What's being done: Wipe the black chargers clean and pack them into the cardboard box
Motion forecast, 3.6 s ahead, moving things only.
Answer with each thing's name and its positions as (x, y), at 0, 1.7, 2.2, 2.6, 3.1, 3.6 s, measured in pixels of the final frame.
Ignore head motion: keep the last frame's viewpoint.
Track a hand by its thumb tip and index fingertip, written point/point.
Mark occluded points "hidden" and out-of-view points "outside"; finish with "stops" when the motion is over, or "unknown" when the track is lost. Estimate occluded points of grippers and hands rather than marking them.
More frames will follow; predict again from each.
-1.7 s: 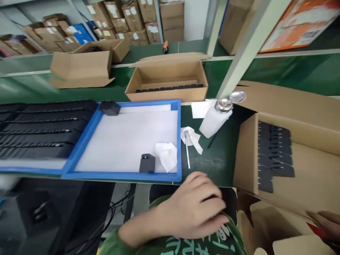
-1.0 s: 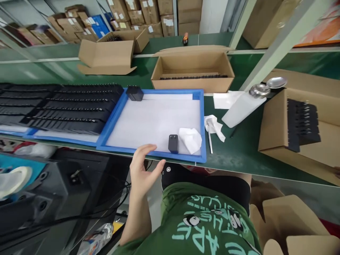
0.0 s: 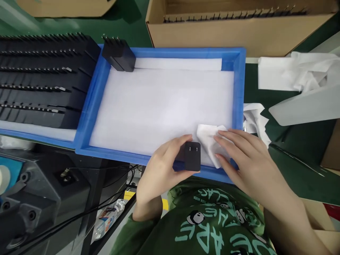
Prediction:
single black charger: (192, 156) (195, 160) (246, 194) (302, 218) (289, 205) (279, 196)
white wiping cloth: (211, 142) (232, 178) (235, 176) (237, 174) stops
left hand: (198, 168)/(194, 136) (197, 165)/(195, 144) unknown
right hand: (219, 154)/(215, 139) (237, 182)/(217, 173) (254, 198)/(296, 183) unknown

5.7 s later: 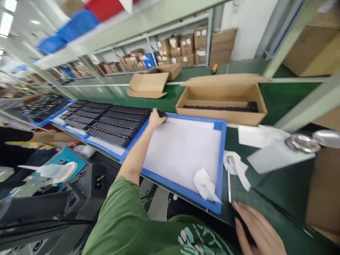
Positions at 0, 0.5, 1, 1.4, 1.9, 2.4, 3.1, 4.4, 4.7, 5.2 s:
pair of black chargers: (161, 115) (184, 168) (191, 178) (205, 186) (204, 187) (204, 189) (204, 188) (205, 188) stops
white wiping cloth: (206, 186) (201, 178) (250, 206) (253, 205) (244, 199) (216, 177) (209, 184) hidden (200, 164) (207, 165)
left hand: (166, 113)/(162, 109) (190, 171)/(182, 153) (191, 195)/(196, 159) (205, 196)/(207, 166) (206, 201)/(205, 162) (205, 194)/(207, 165) (204, 195)/(207, 166) (207, 200)/(204, 161) (203, 196)/(201, 158) (203, 194)/(202, 158)

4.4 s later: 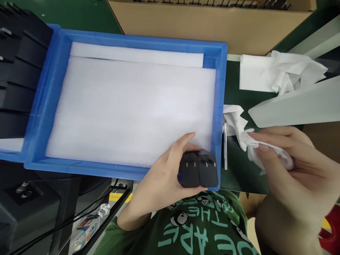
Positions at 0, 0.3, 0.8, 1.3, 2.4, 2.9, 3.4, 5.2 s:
white wiping cloth: hidden (196, 148) (210, 147) (207, 177) (189, 184) hidden hidden (217, 157)
left hand: (204, 187)/(195, 134) (196, 179)/(189, 127) (196, 178)/(191, 127) (201, 183)/(193, 129) (193, 175)/(205, 154) (197, 178)/(204, 155) (193, 177)/(203, 154) (195, 174)/(205, 152)

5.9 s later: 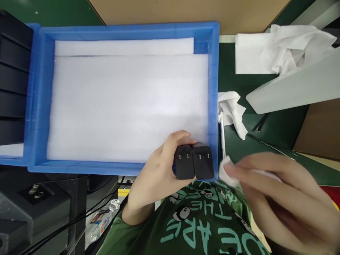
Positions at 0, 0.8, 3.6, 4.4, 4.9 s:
white wiping cloth: (232, 172) (196, 141) hidden (200, 145) (248, 132)
left hand: (191, 170)/(192, 134) (191, 168)/(190, 131) (189, 171)/(192, 140) (191, 170)/(192, 142) (199, 192)/(163, 124)
right hand: (244, 176)/(223, 166) (217, 137)/(187, 153) unknown

